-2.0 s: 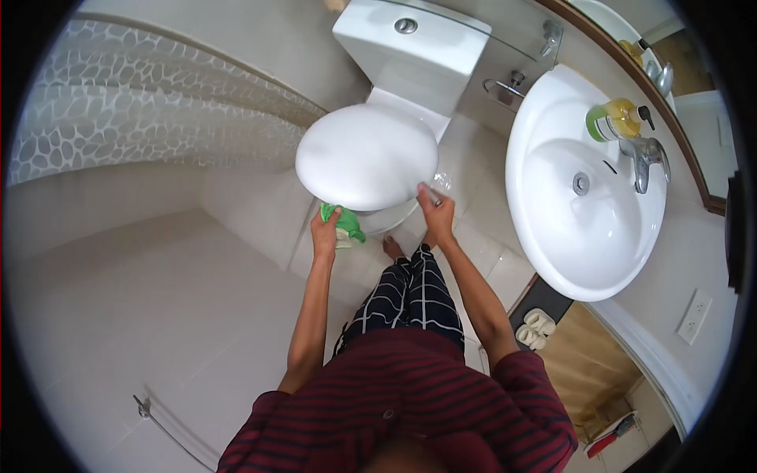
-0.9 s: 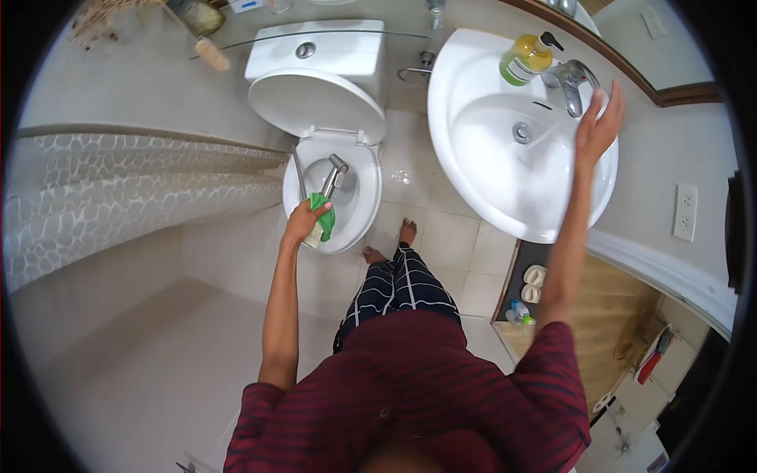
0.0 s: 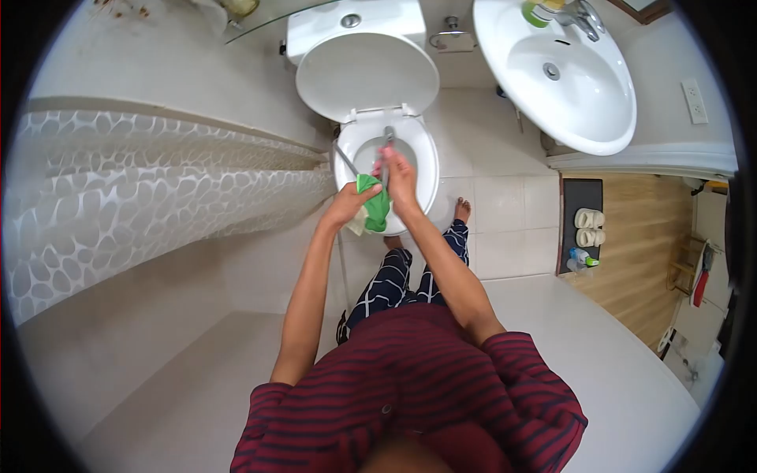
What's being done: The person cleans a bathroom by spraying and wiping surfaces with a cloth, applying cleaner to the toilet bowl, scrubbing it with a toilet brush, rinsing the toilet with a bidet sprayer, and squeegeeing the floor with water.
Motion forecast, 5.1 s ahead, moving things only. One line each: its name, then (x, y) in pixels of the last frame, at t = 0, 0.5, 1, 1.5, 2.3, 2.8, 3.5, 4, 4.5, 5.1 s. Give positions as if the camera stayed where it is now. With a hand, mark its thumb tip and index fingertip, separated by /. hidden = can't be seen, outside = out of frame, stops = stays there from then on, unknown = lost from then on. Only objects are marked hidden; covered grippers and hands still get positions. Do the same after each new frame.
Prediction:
green cloth with sponge: (373, 205) (348, 170) (558, 77) (588, 35) (584, 40) (573, 37) (573, 41) (511, 67) (274, 248) (269, 319)
chrome bidet sprayer: (387, 154) (419, 157) (529, 106) (528, 109) (523, 121) (527, 127) (524, 136) (485, 144) (381, 181) (403, 247)
left hand: (376, 184)/(376, 184) (346, 152)/(346, 151) (572, 42)/(567, 52) (592, 26)/(586, 14) (589, 40)/(587, 35) (579, 40)/(580, 36) (568, 25)/(567, 28) (507, 56)/(499, 56) (259, 229)/(265, 241) (252, 305)/(254, 309)
right hand: (388, 151)/(376, 152) (417, 163)/(409, 160) (523, 109)/(508, 108) (526, 103)/(515, 102) (501, 118)/(516, 103) (519, 127)/(520, 120) (517, 135)/(515, 131) (485, 150)/(473, 147) (391, 180)/(382, 181) (403, 246)/(395, 240)

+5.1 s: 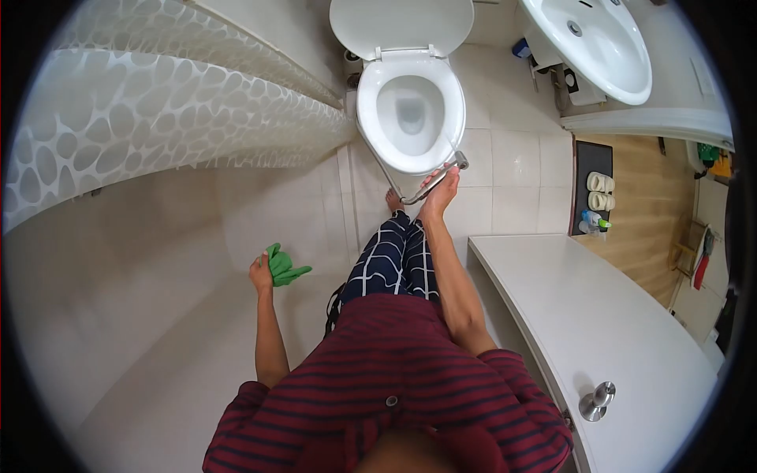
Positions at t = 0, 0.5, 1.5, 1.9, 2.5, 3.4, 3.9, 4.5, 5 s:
green cloth with sponge: (284, 267) (333, 197) (351, 162) (335, 24) (298, 126) (296, 156) (300, 152) outside (579, 47)
chrome bidet sprayer: (450, 169) (413, 199) (395, 168) (393, 74) (379, 96) (377, 102) (372, 103) (418, 138) (436, 105)
white toilet seat: (410, 114) (410, 114) (412, 103) (405, 15) (400, 21) stops
left hand: (264, 250)/(265, 257) (331, 191)/(328, 189) (367, 129)/(367, 136) outside/(350, 5) (298, 92)/(299, 90) (289, 140)/(285, 138) (293, 128)/(290, 133) outside (431, 115)/(425, 121)
right hand: (451, 166)/(439, 163) (405, 203)/(403, 201) (395, 176)/(397, 170) (393, 91)/(398, 85) (385, 108)/(387, 101) (377, 115)/(377, 110) (381, 112)/(380, 109) (421, 146)/(416, 145) (439, 115)/(423, 117)

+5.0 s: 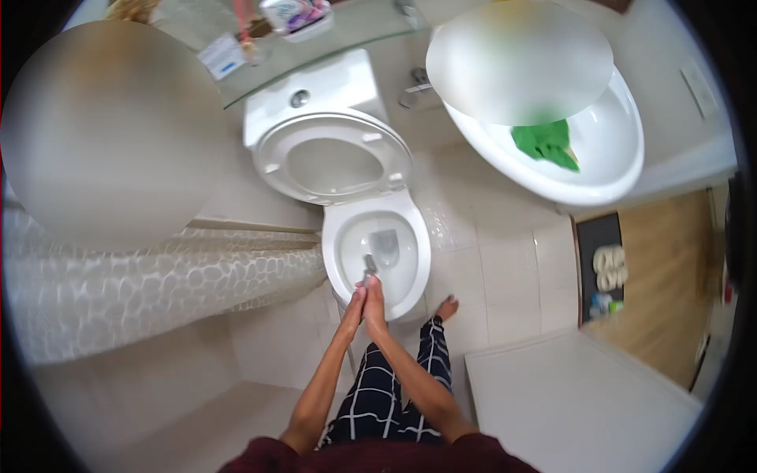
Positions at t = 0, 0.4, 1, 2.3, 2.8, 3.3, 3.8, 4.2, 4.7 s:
chrome bidet sprayer: (370, 267) (343, 298) (345, 288) (326, 325) (284, 319) (282, 326) (286, 323) stops
spray bottle with green trigger: (606, 304) (606, 304) (606, 304) (521, 298) (340, 269) (352, 283) (391, 285) (414, 300) (399, 349)
left hand: (359, 285)/(363, 282) (342, 294)/(344, 302) (354, 281)/(342, 290) (326, 319)/(333, 330) (291, 328)/(299, 331) (289, 334)/(294, 335) (293, 333)/(297, 333) stops
right hand: (370, 280)/(360, 279) (352, 290)/(344, 288) (557, 319)/(556, 321) (521, 302)/(535, 278) (327, 274)/(329, 263) (333, 281)/(334, 270) (371, 276)/(376, 265) (396, 291)/(403, 278) (386, 340)/(393, 332)

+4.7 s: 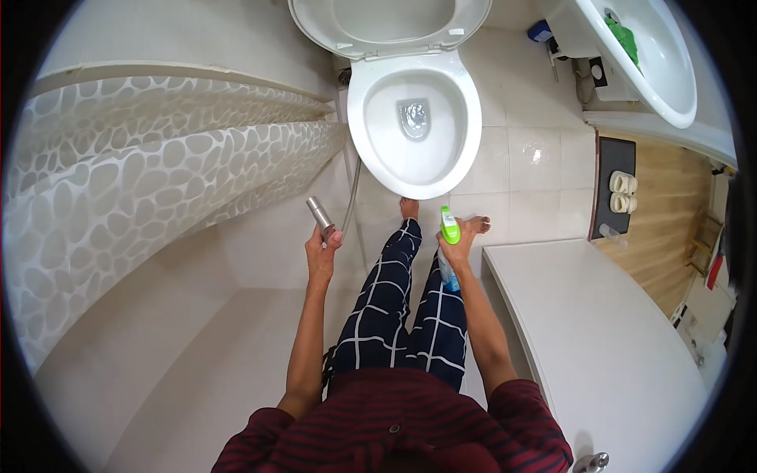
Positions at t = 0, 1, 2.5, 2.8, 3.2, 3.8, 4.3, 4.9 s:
chrome bidet sprayer: (322, 218) (309, 218) (324, 207) (346, 204) (400, 199) (450, 204) (426, 191) (449, 186)
spray bottle with green trigger: (450, 242) (453, 170) (455, 154) (453, 172) (549, 197) (617, 230) (609, 225) (609, 225)
blue toilet cleaner bottle: (539, 32) (539, 32) (539, 32) (539, 32) (539, 32) (539, 32) (539, 32) (545, 49)
red bottle cap: hidden hidden hidden hidden hidden (570, 33) (570, 33) (571, 61)
left hand: (338, 230)/(335, 232) (326, 230)/(326, 232) (344, 220)/(340, 226) (367, 216)/(359, 222) (420, 211)/(405, 212) (458, 216)/(446, 210) (437, 209)/(428, 200) (455, 195)/(445, 187)
right hand: (440, 232)/(448, 221) (440, 166)/(449, 150) (447, 137)/(459, 125) (439, 171)/(447, 158) (547, 196)/(551, 182) (619, 227)/(617, 229) (578, 146)/(579, 138) (564, 61)/(571, 59)

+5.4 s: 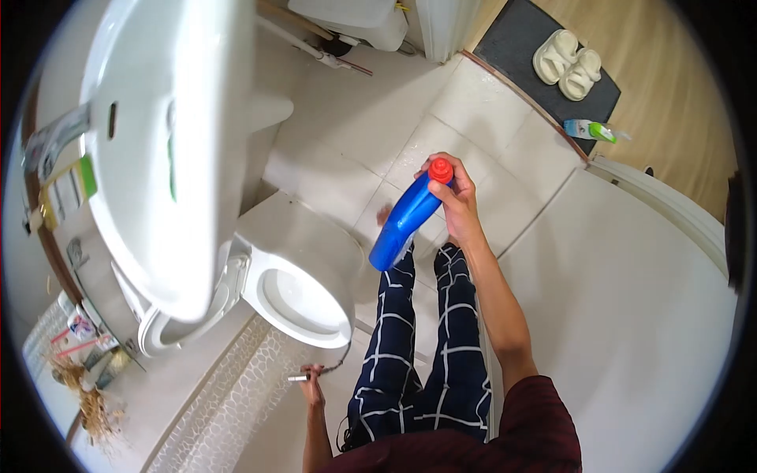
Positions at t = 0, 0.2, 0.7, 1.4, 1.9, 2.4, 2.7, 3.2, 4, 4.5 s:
chrome bidet sprayer: (302, 377) (302, 379) (290, 420) (270, 419) (279, 422) (272, 420) (276, 417) (268, 410) (281, 415) (283, 414)
blue toilet cleaner bottle: (406, 220) (357, 358) (280, 425) (280, 416) (286, 418) (287, 417) (289, 417) (301, 384) (290, 314) (272, 336)
red bottle cap: (440, 170) (365, 286) (278, 406) (266, 403) (270, 403) (270, 404) (266, 407) (257, 399) (268, 402) (270, 400)
left hand: (316, 368)/(313, 367) (302, 379)/(312, 366) (288, 407)/(279, 388) (264, 408)/(260, 396) (274, 410)/(271, 400) (264, 409)/(270, 398) (272, 408)/(275, 399) (255, 395)/(266, 396) (267, 399)/(275, 399) (270, 398)/(277, 395)
right hand: (426, 186)/(431, 158) (362, 299)/(368, 261) (289, 408)/(274, 396) (303, 405)/(297, 394) (308, 409)/(306, 398) (309, 410)/(307, 401) (309, 409)/(309, 401) (309, 370)/(313, 359) (295, 304)/(297, 297) (277, 318)/(277, 313)

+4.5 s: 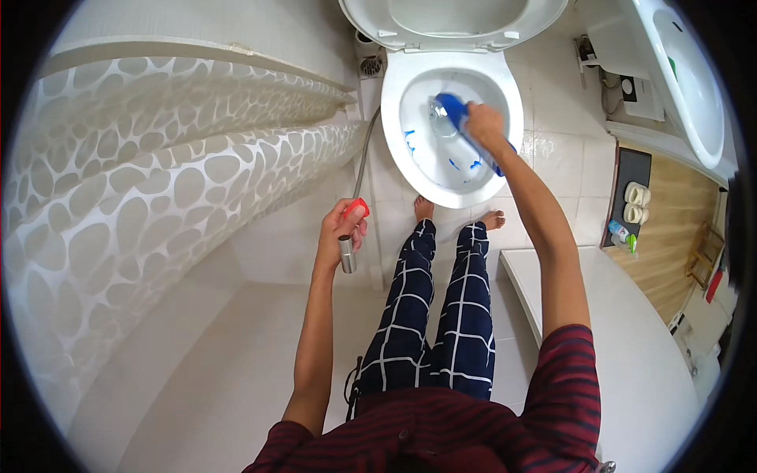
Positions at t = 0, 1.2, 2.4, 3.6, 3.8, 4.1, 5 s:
chrome bidet sprayer: (347, 253) (404, 194) (399, 180) (442, 156) (445, 160) (449, 166) (316, 166)
blue toilet cleaner bottle: (470, 130) (465, 208) (475, 202) (600, 96) (599, 74) stops
red bottle cap: (360, 208) (505, 195) (536, 173) (620, 98) (621, 80) (629, 82) hidden
left hand: (362, 205)/(364, 209) (452, 163)/(443, 179) (452, 148)/(445, 147) (448, 97)/(421, 105) (455, 116)/(431, 80) (455, 102)/(436, 121) (348, 179)/(306, 138)
right hand: (471, 121)/(471, 117) (482, 233)/(496, 215) (490, 220)/(501, 194) (605, 105)/(613, 102) (604, 87)/(611, 87) (589, 108)/(591, 106) (323, 209)/(326, 192)

